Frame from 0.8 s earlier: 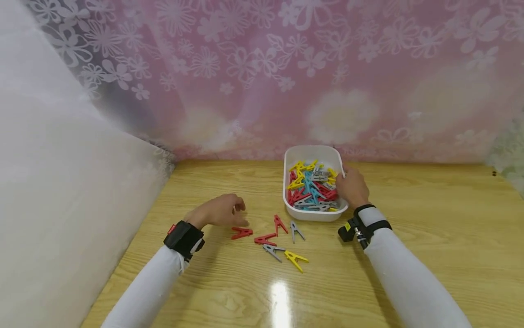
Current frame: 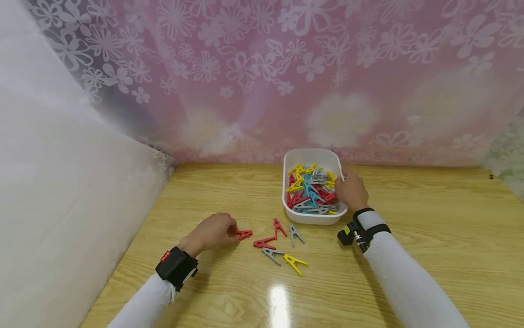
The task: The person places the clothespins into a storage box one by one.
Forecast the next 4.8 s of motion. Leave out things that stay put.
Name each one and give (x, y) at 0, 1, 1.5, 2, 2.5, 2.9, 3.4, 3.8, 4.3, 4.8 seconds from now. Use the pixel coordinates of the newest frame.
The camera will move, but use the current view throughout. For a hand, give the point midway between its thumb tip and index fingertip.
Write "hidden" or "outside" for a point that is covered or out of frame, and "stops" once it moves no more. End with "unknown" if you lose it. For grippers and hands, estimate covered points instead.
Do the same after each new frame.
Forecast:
red clothespin: (244, 234) (289, 169) (318, 163) hidden hidden hidden hidden hidden hidden hidden
red clothespin: (264, 243) (264, 243) (264, 243) (264, 243) (264, 243) (271, 239) (272, 238) (257, 199) (291, 177) (318, 170)
left hand: (241, 238) (288, 177) (316, 166) (282, 206) (276, 240) (277, 242) (277, 242) (267, 207) (298, 183) (324, 174)

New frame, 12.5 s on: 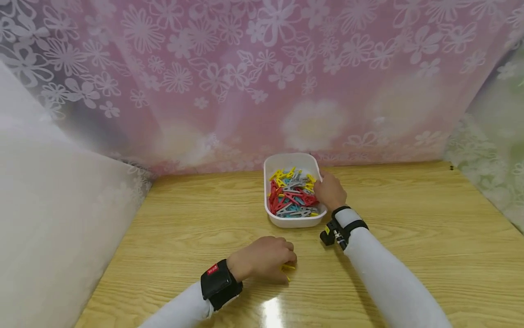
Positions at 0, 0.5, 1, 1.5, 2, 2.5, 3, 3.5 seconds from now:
yellow clothespin: (287, 270) (289, 249) (291, 228) (284, 218) (278, 209) stops
gray clothespin: (259, 263) (259, 263) (259, 263) (259, 263) (259, 263) (259, 263) (266, 259) (269, 252)
left hand: (292, 274) (293, 271) (297, 232) (299, 188) (294, 187) (274, 252) (272, 267) (276, 259)

